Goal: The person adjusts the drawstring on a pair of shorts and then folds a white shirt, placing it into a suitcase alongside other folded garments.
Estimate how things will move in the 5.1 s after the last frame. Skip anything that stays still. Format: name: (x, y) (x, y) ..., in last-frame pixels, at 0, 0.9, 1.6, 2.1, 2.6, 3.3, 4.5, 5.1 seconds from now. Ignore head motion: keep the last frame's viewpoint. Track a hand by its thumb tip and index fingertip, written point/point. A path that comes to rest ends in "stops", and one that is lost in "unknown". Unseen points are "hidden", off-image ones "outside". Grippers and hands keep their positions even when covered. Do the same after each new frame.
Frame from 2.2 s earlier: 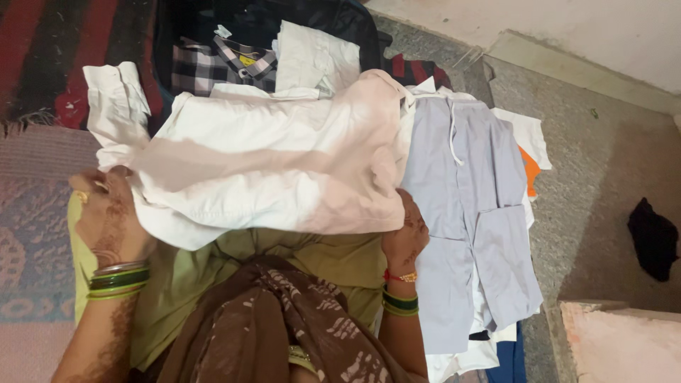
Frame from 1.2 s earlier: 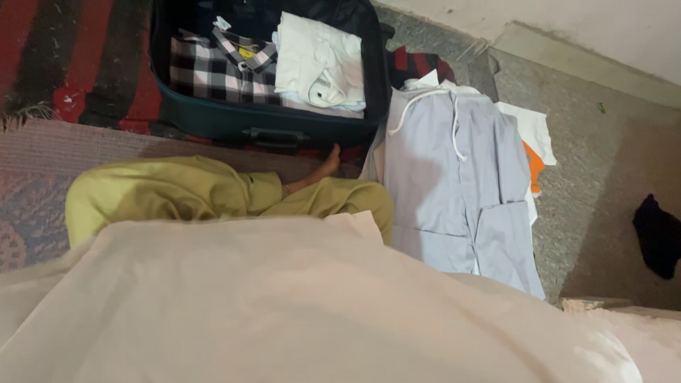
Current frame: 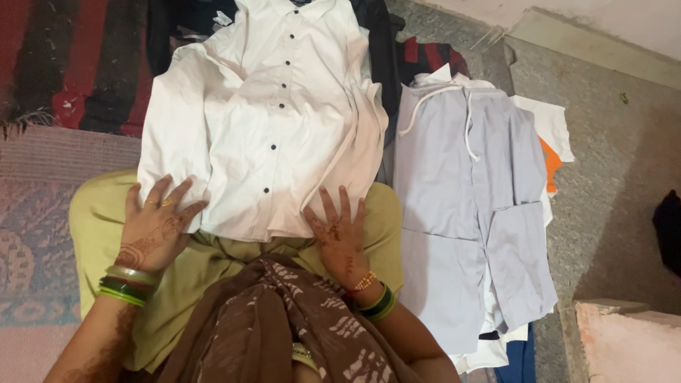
white shirt with black buttons: (277, 128) (265, 158) (266, 153) (267, 150) (263, 149) (262, 153) stops
left hand: (184, 232)/(202, 203) (183, 317)/(195, 254) (238, 225)/(241, 219) (233, 224)/(243, 214) (242, 229)/(244, 215) (243, 220)/(245, 215) (250, 221)/(247, 214) (247, 224)/(246, 219)
right hand: (319, 230)/(307, 208) (338, 294)/(330, 263) (256, 224)/(252, 222) (260, 229)/(250, 227) (256, 223)/(258, 215) (258, 218)/(264, 215) (260, 213)/(265, 196) (260, 213)/(264, 201)

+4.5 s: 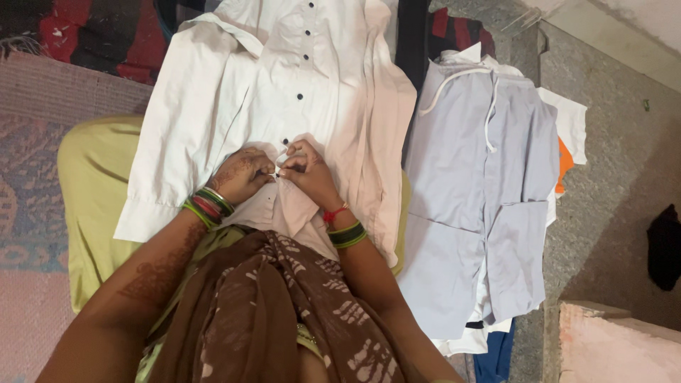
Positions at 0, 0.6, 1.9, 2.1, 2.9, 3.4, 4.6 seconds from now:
white shirt with black buttons: (294, 114) (295, 114) (294, 112) (292, 112) (289, 128) (287, 129) (285, 124)
left hand: (271, 179)/(269, 172) (268, 182)/(267, 177) (271, 180)/(269, 173) (268, 182)/(269, 172) (260, 203)/(263, 200) (255, 167)/(265, 150) (267, 173)/(269, 167)
right hand: (281, 172)/(288, 157) (281, 173)/(287, 161) (281, 176)/(284, 159) (281, 174)/(285, 158) (292, 204)/(295, 192) (260, 188)/(265, 166) (279, 171)/(286, 163)

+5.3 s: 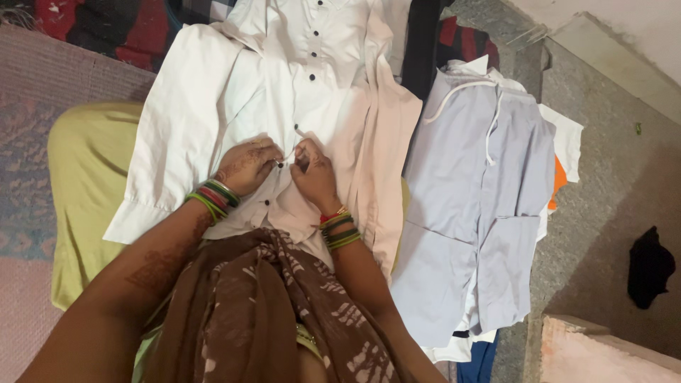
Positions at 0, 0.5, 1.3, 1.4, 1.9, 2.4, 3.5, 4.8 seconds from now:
white shirt with black buttons: (296, 122) (297, 121) (292, 142) (295, 140) (296, 147) (286, 165) (289, 167) (280, 166)
left hand: (272, 163)/(279, 158) (274, 167)/(280, 152) (249, 236)/(253, 205) (214, 231)/(226, 200) (171, 231)/(199, 215) (183, 290)/(183, 251) (278, 182)/(284, 160) (279, 182)/(280, 168)
right hand: (292, 164)/(298, 154) (293, 162)/(301, 142) (294, 223)/(295, 210) (308, 244)/(308, 227) (333, 246)/(332, 238) (327, 274)/(324, 246) (294, 169)/(286, 164) (283, 178)/(283, 170)

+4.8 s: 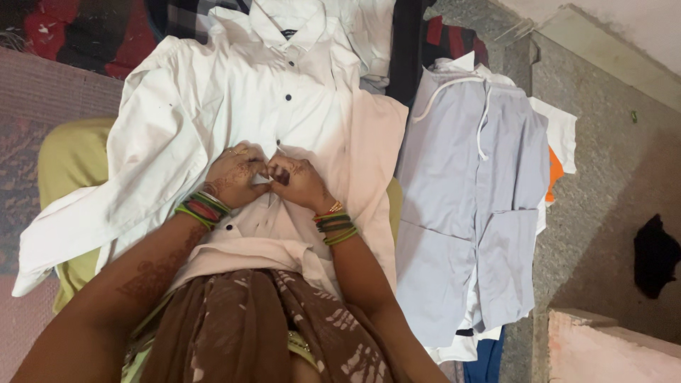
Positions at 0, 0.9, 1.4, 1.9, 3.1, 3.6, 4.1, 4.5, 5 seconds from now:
white shirt with black buttons: (268, 170) (269, 173) (269, 174) (270, 174) (270, 171) (271, 169) (279, 180) stops
left hand: (268, 186)/(268, 172) (264, 183)/(266, 176) (268, 184)/(266, 175) (270, 182)/(268, 173) (268, 180)/(266, 171) (267, 175)/(266, 158) (273, 145)/(283, 110) (275, 149)/(288, 109) (280, 149)/(288, 118)
right hand: (271, 182)/(272, 174) (275, 177)/(274, 168) (279, 176)/(287, 166) (279, 175)/(289, 167) (278, 174)/(285, 161) (281, 161)/(288, 152) (289, 142)/(282, 123) (297, 139)/(286, 130) (283, 140)/(296, 138)

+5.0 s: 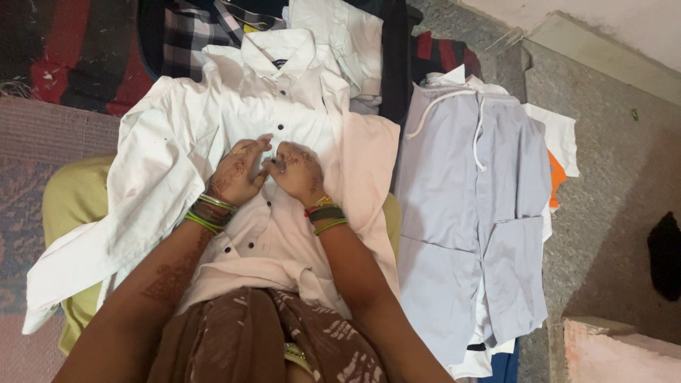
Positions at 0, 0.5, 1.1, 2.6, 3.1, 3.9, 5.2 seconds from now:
left hand: (264, 172)/(270, 142) (264, 171)/(268, 146) (261, 163)/(267, 152) (259, 160)/(265, 154) (250, 161)/(258, 151) (259, 238)/(257, 199) (262, 178)/(265, 141)
right hand: (267, 163)/(280, 160) (274, 158)/(279, 158) (276, 155)/(281, 154) (274, 159)/(281, 145) (275, 155)/(283, 146) (273, 223)/(270, 196) (279, 164)/(283, 160)

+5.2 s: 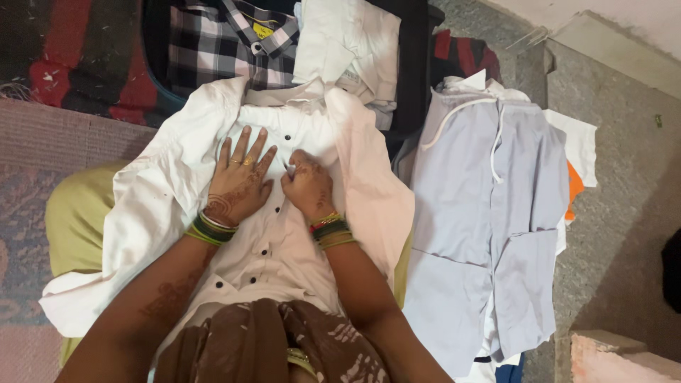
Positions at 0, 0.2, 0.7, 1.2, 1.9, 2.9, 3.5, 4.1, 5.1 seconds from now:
white shirt with black buttons: (277, 210) (277, 209) (276, 208) (277, 204) (275, 204) (276, 203) (275, 202) (275, 202) (265, 239)
left hand: (270, 185)/(275, 148) (275, 183)/(274, 146) (277, 182)/(275, 146) (278, 182)/(273, 144) (275, 182)/(274, 144) (276, 181)/(273, 143) (274, 180)/(273, 143) (272, 181)/(273, 143) (266, 221)/(266, 178)
right hand: (288, 171)/(292, 167) (290, 172)/(292, 170) (279, 171)/(287, 168) (282, 168)/(289, 166) (285, 168)/(289, 159) (284, 162)/(288, 163) (288, 160)/(294, 162) (283, 158)/(290, 155) (274, 204)/(269, 178)

